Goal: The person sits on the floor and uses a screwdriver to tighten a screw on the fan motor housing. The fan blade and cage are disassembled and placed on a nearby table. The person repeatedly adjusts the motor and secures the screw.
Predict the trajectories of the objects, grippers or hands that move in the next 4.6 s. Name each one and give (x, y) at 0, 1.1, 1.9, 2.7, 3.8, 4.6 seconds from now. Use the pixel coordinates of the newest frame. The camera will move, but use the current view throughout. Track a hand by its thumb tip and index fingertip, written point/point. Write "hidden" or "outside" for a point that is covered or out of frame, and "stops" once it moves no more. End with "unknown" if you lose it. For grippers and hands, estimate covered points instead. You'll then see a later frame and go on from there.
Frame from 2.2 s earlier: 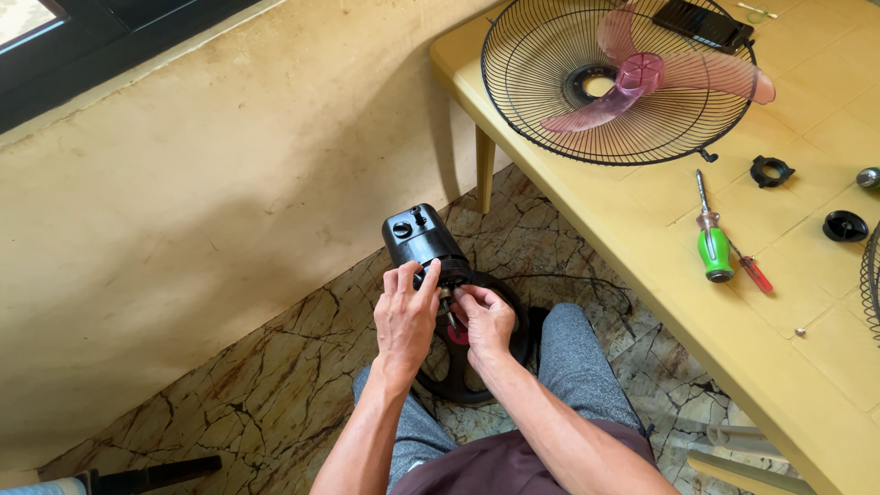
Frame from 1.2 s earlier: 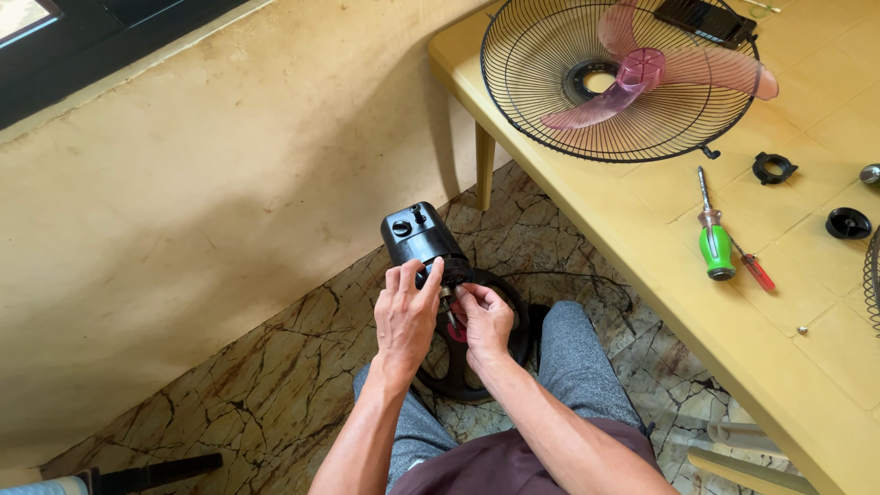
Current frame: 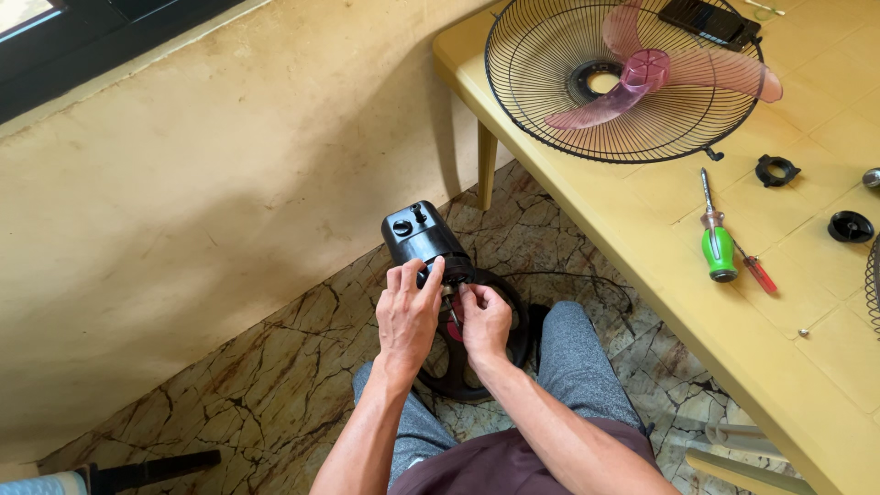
left hand: (436, 290)/(439, 259) (436, 291)/(438, 260) (430, 304)/(411, 265) (418, 298)/(401, 271) (464, 318)/(457, 310) (534, 311)/(530, 310)
right hand: (462, 285)/(458, 291) (459, 285)/(458, 289) (471, 297)/(476, 300) (467, 285)/(467, 281) (476, 298)/(474, 295) (560, 304)/(554, 297)

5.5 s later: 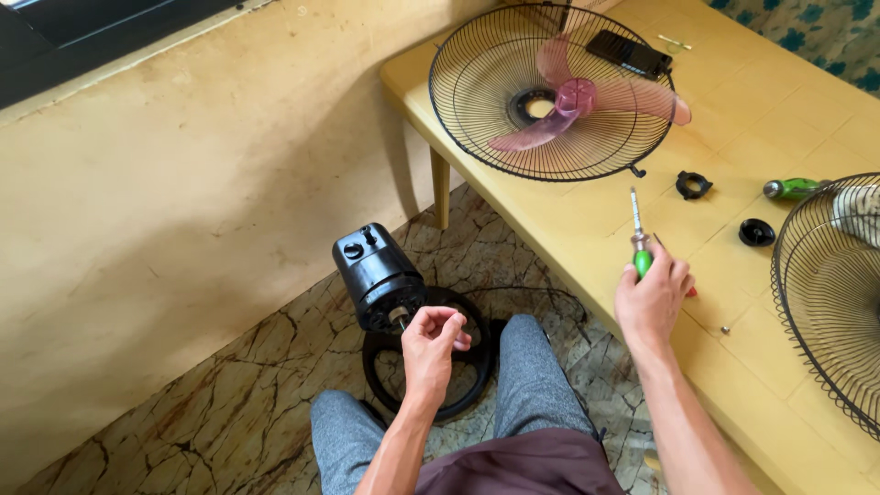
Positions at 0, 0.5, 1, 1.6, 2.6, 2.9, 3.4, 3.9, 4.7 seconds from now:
green-handled screwdriver: (641, 249) (540, 313) (479, 370) (470, 374) (464, 388) (474, 381) (482, 369) (477, 370) (459, 368)
left hand: (458, 314)/(457, 315) (450, 313)/(451, 312) (398, 312)/(408, 311) (397, 321)/(406, 319) (403, 327)/(415, 319) (414, 321)/(428, 311) (422, 314)/(436, 301) (420, 320)/(431, 309) (409, 315)/(420, 301)
right hand: (627, 268)/(651, 245) (544, 330)/(547, 309) (482, 383)/(483, 366) (472, 392)/(476, 368) (472, 388)/(465, 386) (473, 397)/(471, 382) (476, 383)/(479, 367) (477, 380)/(473, 367) (457, 378)/(457, 362)

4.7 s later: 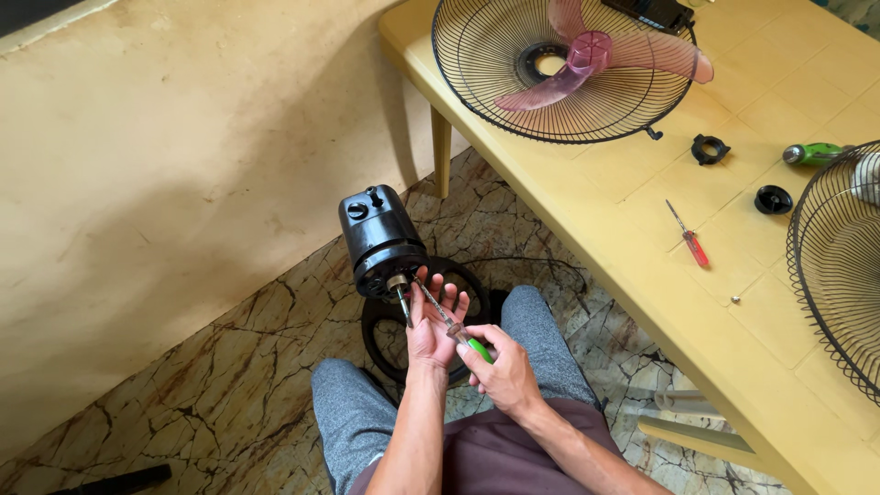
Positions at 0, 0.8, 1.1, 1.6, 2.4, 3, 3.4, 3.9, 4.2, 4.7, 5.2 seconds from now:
green-handled screwdriver: (463, 338) (460, 338) (458, 338) (457, 335) (463, 326) (461, 328) (464, 326) (466, 322) stops
left hand: (412, 286)/(423, 272) (412, 284)/(424, 271) (413, 284)/(425, 270) (414, 284)/(427, 268) (410, 284)/(423, 265) (391, 283)/(422, 264) stops
right hand: (461, 349)/(461, 334) (457, 349)/(458, 336) (458, 348)/(456, 336) (456, 344)/(456, 334) (463, 334)/(464, 328) (451, 345)/(463, 326) (456, 338)/(466, 323) (459, 335)/(474, 314) (464, 326)/(473, 310) (469, 334)/(483, 316) (472, 328)/(487, 318)

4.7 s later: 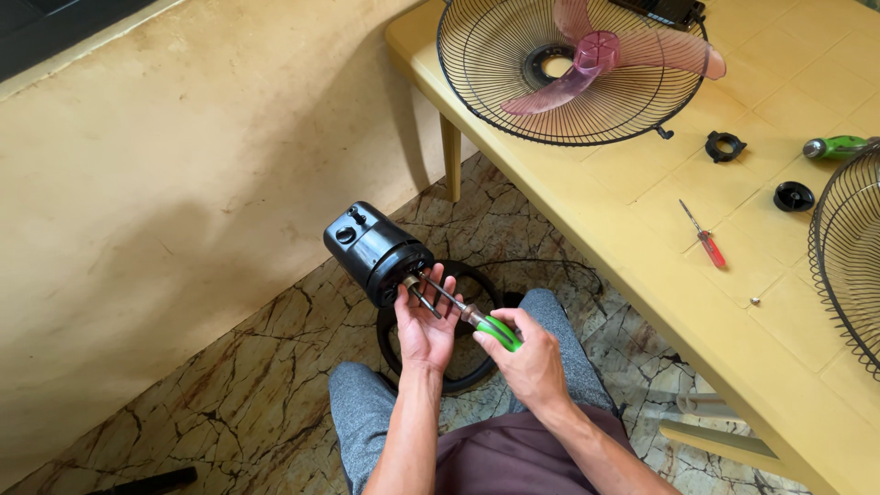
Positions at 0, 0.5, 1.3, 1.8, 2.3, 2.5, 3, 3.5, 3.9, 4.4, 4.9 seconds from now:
black fan motor housing: (378, 253) (376, 253) (379, 251) (380, 251) (379, 251) (379, 251) (376, 252) (372, 252) (369, 251) (341, 250) (331, 249)
green-handled screwdriver: (480, 322) (479, 322) (482, 321) (484, 314) (476, 310) (477, 309) (479, 309) (470, 316) (463, 321) (428, 319) (415, 316)
left hand: (401, 287)/(426, 271) (402, 288)/(427, 272) (405, 287)/(430, 272) (404, 286)/(430, 270) (402, 285)/(428, 270) (401, 285)/(428, 270) (405, 284)/(424, 277) (390, 288)/(413, 283) (384, 289)/(406, 283) (353, 284)/(379, 276) (344, 278)/(370, 271)
right hand: (480, 339)/(494, 320) (483, 333)/(498, 322) (489, 328)/(495, 324) (490, 320)/(499, 311) (478, 337)/(494, 307) (479, 334)/(493, 303) (480, 335)/(492, 305) (471, 327)/(486, 310) (463, 334)/(478, 322) (429, 329)/(442, 313) (416, 328)/(430, 312)

